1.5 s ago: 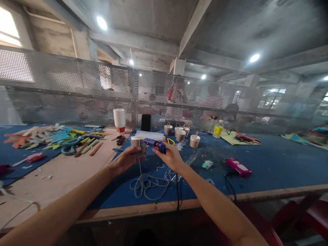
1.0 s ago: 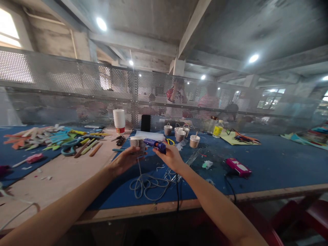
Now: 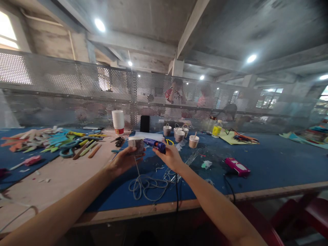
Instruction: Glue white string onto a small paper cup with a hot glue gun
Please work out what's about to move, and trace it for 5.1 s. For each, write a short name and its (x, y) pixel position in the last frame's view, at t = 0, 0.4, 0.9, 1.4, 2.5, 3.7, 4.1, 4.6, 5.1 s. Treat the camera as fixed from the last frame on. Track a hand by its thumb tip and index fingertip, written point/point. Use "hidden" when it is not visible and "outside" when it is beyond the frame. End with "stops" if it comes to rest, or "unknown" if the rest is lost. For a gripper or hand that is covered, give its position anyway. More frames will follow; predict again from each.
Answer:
small string-wrapped paper cup: (135, 144) (135, 145) (134, 144) (135, 145) (137, 146) (141, 147) stops
blue hot glue gun: (156, 145) (157, 145) (164, 138) (168, 144) (178, 160) stops
left hand: (137, 150)/(142, 146) (137, 150)/(142, 145) (136, 148)/(141, 144) (136, 149)/(141, 144) (143, 151)/(148, 146) (146, 151)/(149, 146) unknown
right hand: (155, 150)/(156, 149) (154, 149)/(156, 149) (159, 143)/(162, 147) (165, 149)/(168, 152) (140, 155)/(145, 152) (146, 153)/(148, 152) (148, 151)/(150, 149) (152, 144)/(153, 146) (153, 143)/(154, 144)

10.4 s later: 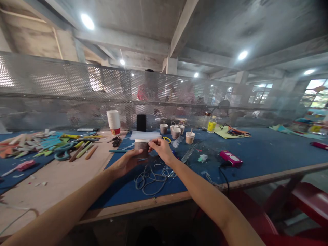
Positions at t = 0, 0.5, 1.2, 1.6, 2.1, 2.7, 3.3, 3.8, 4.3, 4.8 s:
small string-wrapped paper cup: (141, 147) (141, 147) (140, 146) (138, 146) (137, 146) stops
blue hot glue gun: (176, 155) (176, 155) (176, 155) (176, 155) (173, 156) (166, 138) (160, 135) (155, 145) stops
left hand: (143, 150)/(150, 147) (143, 150)/(149, 147) (141, 149)/(147, 146) (140, 149)/(146, 145) (139, 149)/(144, 145) (139, 148)/(142, 144) stops
right hand: (149, 143)/(150, 144) (149, 143)/(150, 145) (148, 146)/(150, 144) (146, 146)/(147, 149) (173, 158)/(180, 158) (172, 142)/(171, 144) (156, 141)/(156, 144) (152, 151)/(154, 152) unknown

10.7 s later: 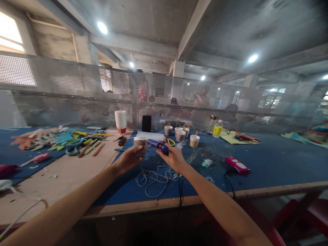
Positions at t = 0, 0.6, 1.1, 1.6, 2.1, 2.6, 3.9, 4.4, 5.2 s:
blue hot glue gun: (159, 146) (172, 139) (176, 147) (177, 150) (179, 153) stops
left hand: (143, 149)/(146, 145) (141, 147)/(145, 144) (142, 146)/(147, 145) (143, 146)/(147, 146) (147, 148)/(151, 146) stops
right hand: (158, 152)/(159, 149) (168, 140)/(169, 144) (171, 149)/(176, 154) (156, 147)/(159, 149) (151, 148)/(153, 148) (154, 142)/(155, 144) stops

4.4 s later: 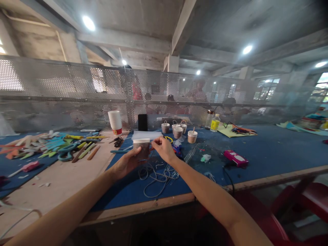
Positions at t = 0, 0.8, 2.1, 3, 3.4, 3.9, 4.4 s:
small string-wrapped paper cup: (141, 148) (142, 148) (141, 148) (141, 147) (141, 148) (137, 146) (136, 143)
left hand: (142, 148)/(150, 145) (142, 148)/(150, 146) (141, 147)/(149, 145) (145, 150)/(150, 147) (144, 149)/(150, 146) (140, 146)/(143, 149) (135, 143)/(141, 142)
right hand: (152, 142)/(153, 144) (152, 141)/(154, 144) (151, 142)/(153, 143) (149, 145)/(150, 147) (148, 145)/(150, 145) (143, 151)/(142, 151) (151, 146)/(154, 151)

